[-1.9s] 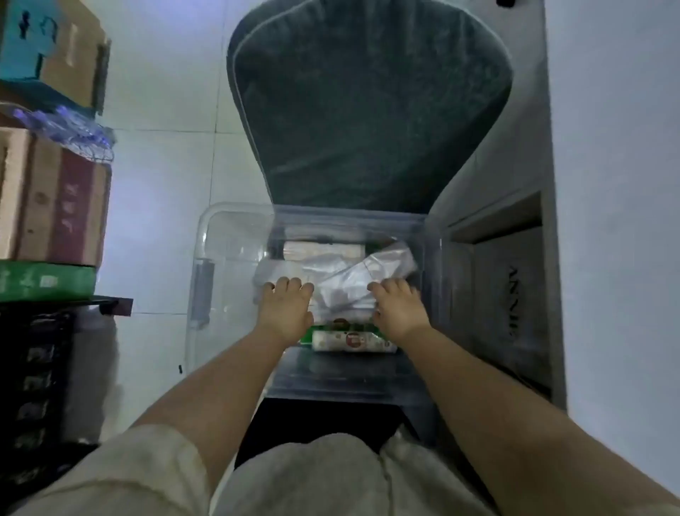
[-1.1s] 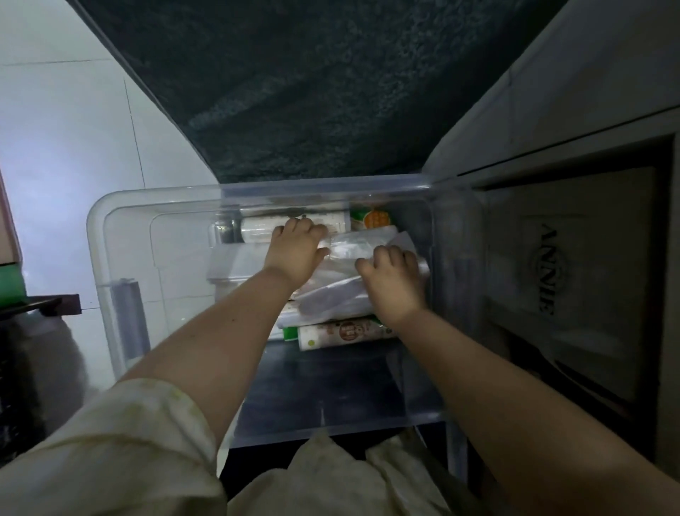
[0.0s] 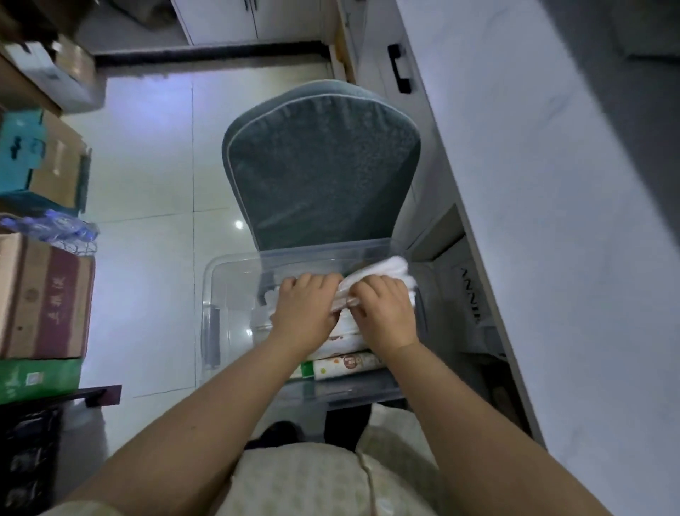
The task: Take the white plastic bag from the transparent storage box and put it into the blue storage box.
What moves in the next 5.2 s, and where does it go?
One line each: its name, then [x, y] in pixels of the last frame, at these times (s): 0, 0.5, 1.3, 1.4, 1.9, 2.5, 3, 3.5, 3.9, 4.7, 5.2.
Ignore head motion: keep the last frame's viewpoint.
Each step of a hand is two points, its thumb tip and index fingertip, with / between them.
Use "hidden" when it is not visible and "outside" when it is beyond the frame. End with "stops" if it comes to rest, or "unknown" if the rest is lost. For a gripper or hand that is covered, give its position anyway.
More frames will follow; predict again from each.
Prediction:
small folded bundle of white plastic bags: [342, 287] [380, 405] hidden hidden hidden hidden hidden hidden hidden hidden hidden
left hand: [340, 308]/[341, 281] [365, 405]/[390, 387] unknown
right hand: [361, 309]/[359, 301] [419, 486]/[427, 486] unknown

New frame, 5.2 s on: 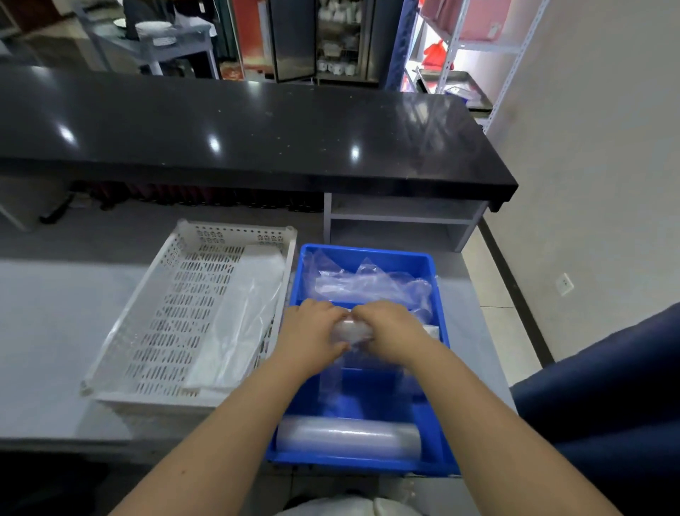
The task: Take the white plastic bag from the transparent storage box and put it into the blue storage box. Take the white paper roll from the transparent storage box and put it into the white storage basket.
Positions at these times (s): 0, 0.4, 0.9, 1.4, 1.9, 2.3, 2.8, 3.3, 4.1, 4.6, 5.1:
loose bunch of translucent plastic bags: [359, 335] [367, 348] [367, 348] [362, 349] [383, 341] stops
left hand: [352, 344]/[349, 313] [335, 334]/[344, 319] [350, 358]/[350, 352] [350, 362]/[348, 360] [194, 351]/[189, 329] outside outside outside outside outside outside
right hand: [360, 339]/[356, 328] [403, 341]/[388, 322] [392, 362]/[391, 362] [372, 368]/[380, 360] [231, 342]/[219, 323] outside outside outside outside outside outside

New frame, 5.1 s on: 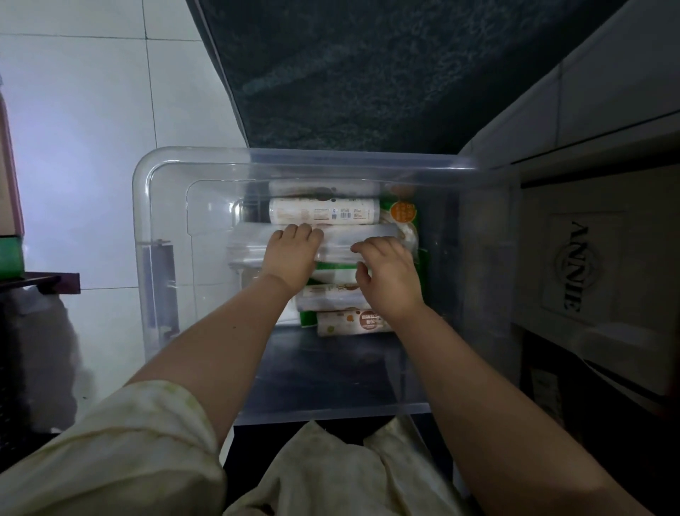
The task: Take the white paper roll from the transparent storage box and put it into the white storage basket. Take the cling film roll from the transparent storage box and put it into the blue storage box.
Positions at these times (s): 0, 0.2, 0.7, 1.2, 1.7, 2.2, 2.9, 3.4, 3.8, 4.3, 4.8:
long white roll tied with a rubber band: [331, 243] [328, 245] [389, 287] hidden hidden outside outside stops
left hand: [305, 258]/[314, 233] [307, 251]/[316, 230] [359, 331]/[376, 302] unknown
right hand: [365, 268]/[356, 250] [383, 273]/[372, 252] [435, 421]/[458, 389] outside unknown

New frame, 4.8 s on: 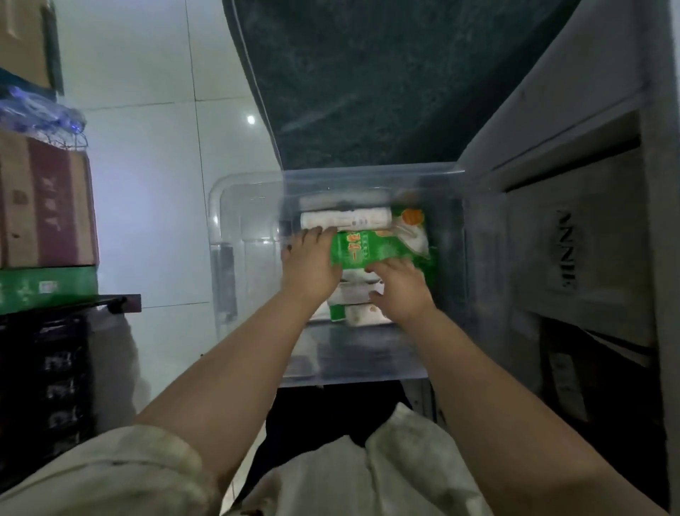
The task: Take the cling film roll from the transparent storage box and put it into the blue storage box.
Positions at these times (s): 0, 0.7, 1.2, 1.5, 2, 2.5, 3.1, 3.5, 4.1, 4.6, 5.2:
cling film roll with printed white label: [345, 218] [349, 227] [352, 277] [358, 414] outside hidden outside outside outside outside outside
cling film roll with printed white label: [359, 293] [373, 284] [375, 329] [390, 484] outside outside outside outside outside stops
left hand: [334, 265]/[331, 229] [345, 240]/[353, 218] [353, 298]/[373, 264] [362, 432]/[400, 413] outside unknown
right hand: [371, 291]/[367, 268] [374, 300]/[366, 272] [376, 346]/[368, 313] [385, 485]/[387, 453] outside outside outside outside outside outside outside

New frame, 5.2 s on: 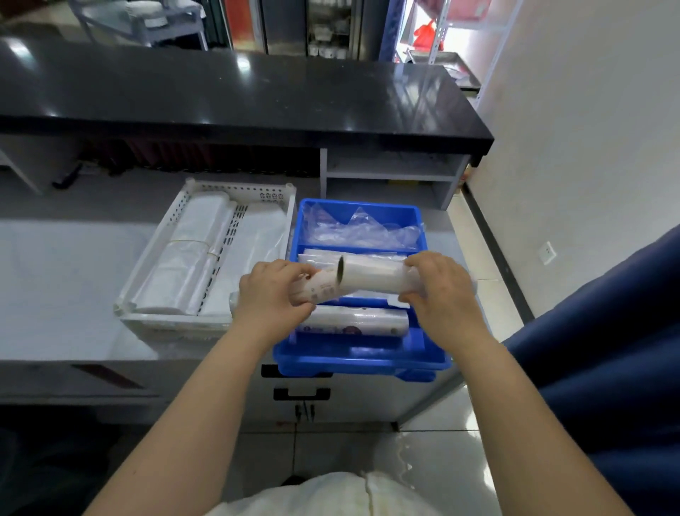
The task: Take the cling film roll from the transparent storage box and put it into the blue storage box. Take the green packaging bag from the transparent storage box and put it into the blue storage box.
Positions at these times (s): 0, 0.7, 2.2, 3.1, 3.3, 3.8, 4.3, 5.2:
cling film roll with printed white label: [301, 291] [345, 348] hidden hidden hidden hidden hidden hidden
left hand: [311, 305]/[314, 271] [335, 327]/[340, 300] outside outside outside outside outside outside
right hand: [402, 295]/[406, 265] [399, 302]/[407, 274] outside outside outside outside outside outside

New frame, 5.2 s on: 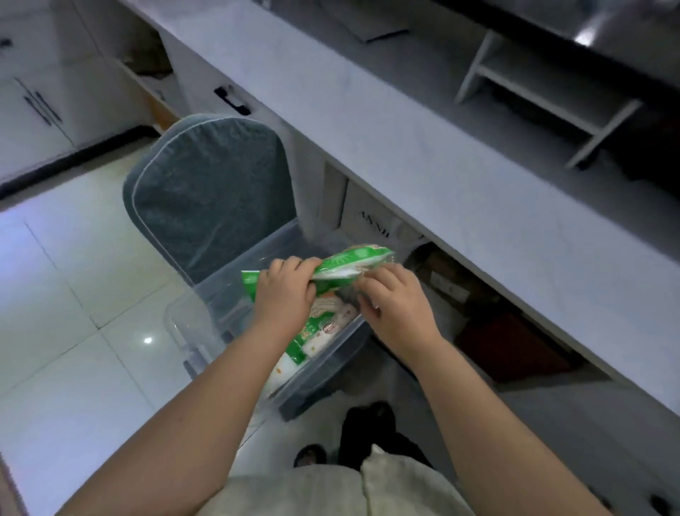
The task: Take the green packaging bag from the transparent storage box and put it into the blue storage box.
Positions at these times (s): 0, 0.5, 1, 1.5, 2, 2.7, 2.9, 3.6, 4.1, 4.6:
green packet of disposable gloves: [322, 272] [573, 325] outside outside outside outside outside outside outside outside
left hand: [311, 284]/[317, 262] [565, 341]/[590, 312] outside outside outside outside outside outside outside outside
right hand: [362, 294]/[360, 290] [645, 442]/[645, 422] outside outside outside outside outside outside outside outside

